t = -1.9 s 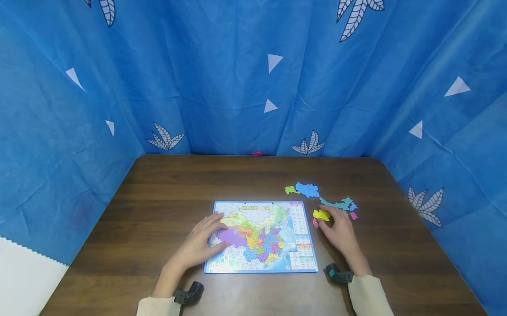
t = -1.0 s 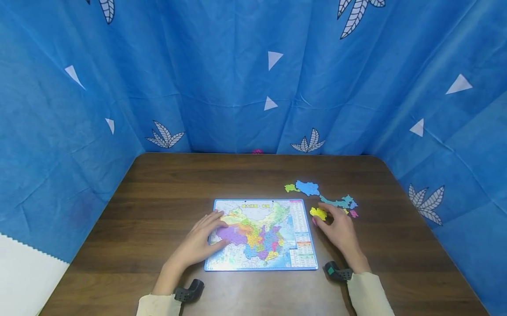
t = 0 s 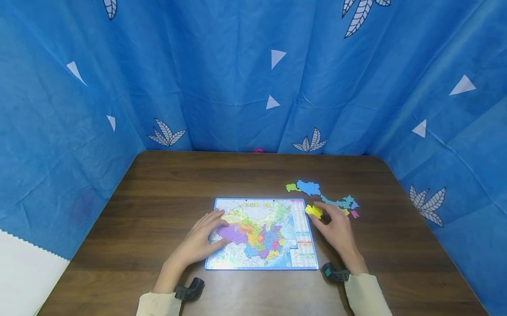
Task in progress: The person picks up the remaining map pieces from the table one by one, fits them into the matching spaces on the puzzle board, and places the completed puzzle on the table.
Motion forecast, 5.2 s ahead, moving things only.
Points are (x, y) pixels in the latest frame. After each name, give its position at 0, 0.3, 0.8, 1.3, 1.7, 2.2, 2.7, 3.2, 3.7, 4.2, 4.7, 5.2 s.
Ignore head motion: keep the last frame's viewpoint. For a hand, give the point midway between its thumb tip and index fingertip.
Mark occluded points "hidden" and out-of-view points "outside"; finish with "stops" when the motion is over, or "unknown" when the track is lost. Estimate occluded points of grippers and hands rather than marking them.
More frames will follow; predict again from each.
yellow map puzzle piece: (314, 212) (313, 211) (311, 212) (306, 212) (306, 212) (298, 213) (297, 213) (293, 214) (286, 214) (283, 214) (276, 214) (262, 215)
right hand: (314, 212) (313, 212) (311, 213) (305, 214) (305, 214) (297, 215) (296, 215) (292, 216) (284, 217) (280, 218) (273, 215) (258, 218)

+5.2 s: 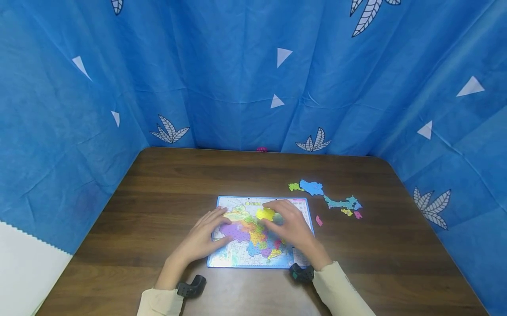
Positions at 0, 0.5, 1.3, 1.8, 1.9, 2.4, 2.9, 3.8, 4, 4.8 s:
yellow map puzzle piece: (265, 214) (257, 217) (261, 220) (260, 221) (262, 223) (262, 226) (252, 222) (247, 225) stops
right hand: (262, 216) (253, 219) (259, 214) (260, 223) (260, 226) (259, 230) (249, 227) (243, 230) stops

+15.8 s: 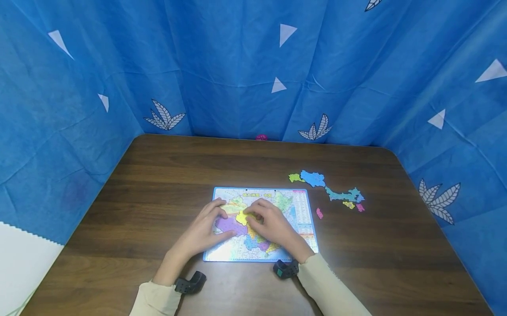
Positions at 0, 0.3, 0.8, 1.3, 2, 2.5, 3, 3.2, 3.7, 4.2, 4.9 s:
left hand: (230, 230) (230, 228) (231, 227) (231, 227) (229, 227) (229, 227) (230, 227) (229, 227) (229, 227) (227, 220) (226, 216)
right hand: (244, 219) (244, 219) (244, 219) (244, 219) (244, 220) (243, 222) (244, 224) (245, 223) (261, 215) (282, 198) (314, 183)

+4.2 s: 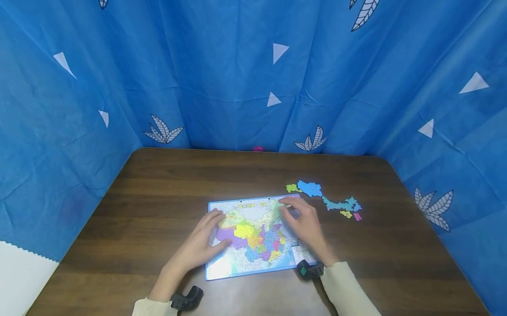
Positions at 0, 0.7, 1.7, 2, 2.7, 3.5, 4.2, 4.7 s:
large blue map puzzle piece: (310, 189) (310, 188) (309, 189) (309, 190) (308, 190) (293, 187) (272, 194) (263, 200)
right hand: (280, 207) (311, 192) (315, 190) (315, 191) (314, 190) (298, 188) (276, 195) (266, 200)

